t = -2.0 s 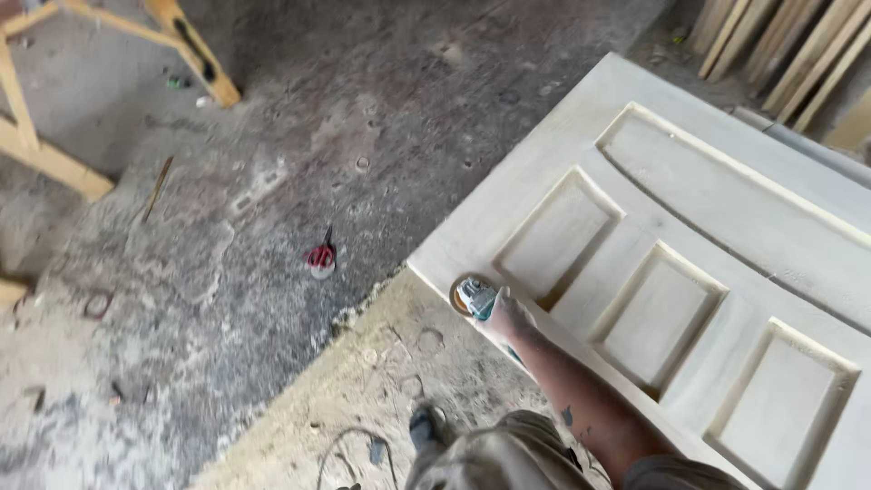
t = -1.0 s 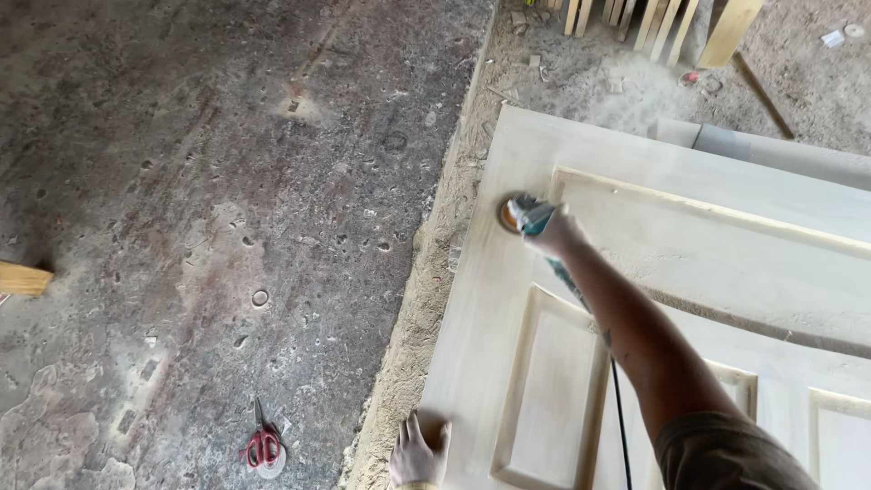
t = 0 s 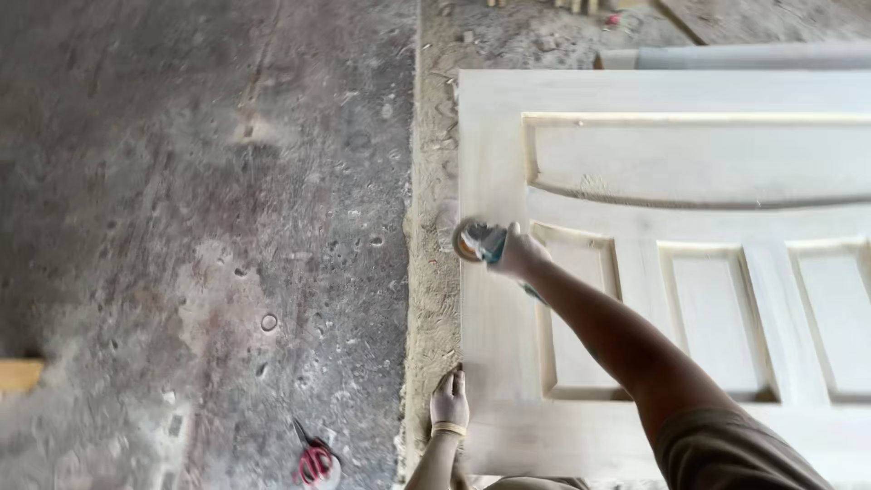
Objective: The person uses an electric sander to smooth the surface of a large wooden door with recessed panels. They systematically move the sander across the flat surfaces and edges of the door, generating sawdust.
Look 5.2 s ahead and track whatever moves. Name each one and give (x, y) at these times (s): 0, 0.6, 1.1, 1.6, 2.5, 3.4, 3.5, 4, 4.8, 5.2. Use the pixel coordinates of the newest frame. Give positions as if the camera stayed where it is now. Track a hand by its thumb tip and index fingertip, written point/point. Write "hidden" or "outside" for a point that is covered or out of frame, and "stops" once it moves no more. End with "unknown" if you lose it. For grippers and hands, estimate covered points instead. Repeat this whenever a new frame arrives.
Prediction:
teal corded disc sander: (493, 246) (516, 446) (538, 332) (558, 180) (521, 210) (606, 296) (637, 273) (704, 157) (593, 180) (590, 176)
left hand: (460, 376)/(458, 372) (411, 367)/(434, 379) (465, 332)/(468, 330) (501, 321)/(481, 333) (489, 324)/(477, 334) (647, 366)/(619, 345) (688, 340)/(652, 321) (568, 281)/(527, 259) (560, 287)/(520, 266) (558, 287)/(519, 268)
right hand: (490, 269)/(513, 236) (519, 472)/(545, 444) (540, 336)/(567, 313) (549, 195)/(575, 169) (521, 227)/(539, 198) (587, 314)/(591, 291) (621, 292)/(624, 271) (707, 181)/(694, 161) (603, 193)/(587, 173) (599, 192)/(584, 172)

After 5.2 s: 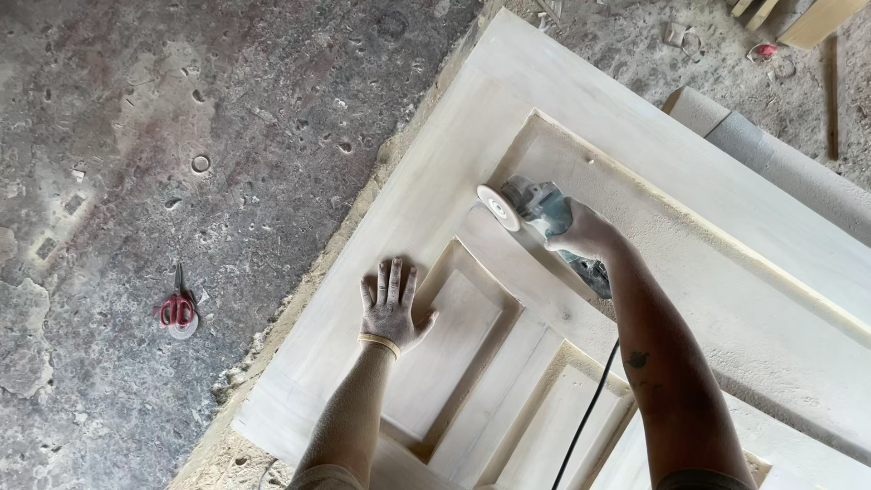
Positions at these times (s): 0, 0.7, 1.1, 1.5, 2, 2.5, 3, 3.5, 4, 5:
teal corded disc sander: (555, 223) (561, 227) (564, 232) (603, 253) (743, 317) (638, 482) outside (505, 484) (440, 411) (448, 439)
left hand: (434, 314)/(411, 268) (436, 316)/(411, 270) (438, 318)/(414, 272) (442, 318)/(417, 272) (446, 315)/(420, 269) (428, 361)/(430, 314) outside/(424, 469) outside (355, 479)/(329, 432) (345, 439)/(345, 373)
right hand: (547, 248)/(555, 214) (553, 251)/(561, 214) (558, 258)/(568, 218) (603, 281)/(601, 243) (747, 353)/(734, 312) (609, 489)/(622, 455) outside/(529, 486) (486, 486)/(504, 462) (423, 407)/(434, 398) (425, 440)/(454, 426)

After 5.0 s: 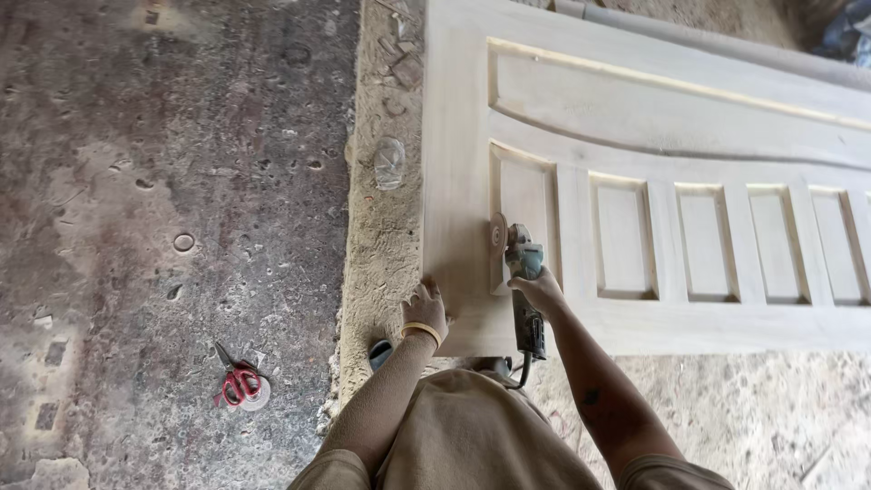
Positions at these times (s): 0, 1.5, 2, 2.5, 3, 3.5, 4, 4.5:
teal corded disc sander: (524, 276) (525, 199) (526, 177) (524, 173) (525, 175) (525, 220) (520, 272) (526, 298)
left hand: (451, 320)/(428, 274) (466, 312)/(448, 253) (466, 310)/(448, 251) stops
right hand: (511, 282)/(522, 271) (511, 202)/(515, 199) (513, 177)/(520, 176) (511, 172)/(515, 173) (512, 172)/(518, 170) (511, 220)/(516, 217) (508, 274)/(520, 265) (511, 301)/(515, 294)

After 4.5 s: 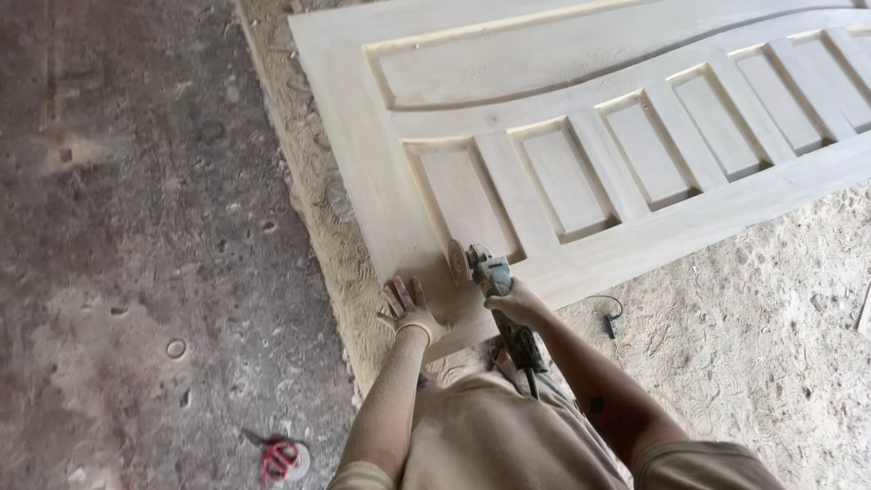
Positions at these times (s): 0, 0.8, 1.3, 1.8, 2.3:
teal corded disc sander: (502, 297) (572, 226) (580, 200) (562, 194) (527, 196)
left hand: (452, 328)/(413, 276) (504, 264)/(488, 256) (595, 263)/(570, 258) (579, 252)/(550, 247) (524, 335)/(496, 333)
right hand: (488, 307)/(492, 295) (573, 229)/(563, 225) (582, 200)/(573, 196) (563, 190)/(554, 187) (533, 180)/(512, 190)

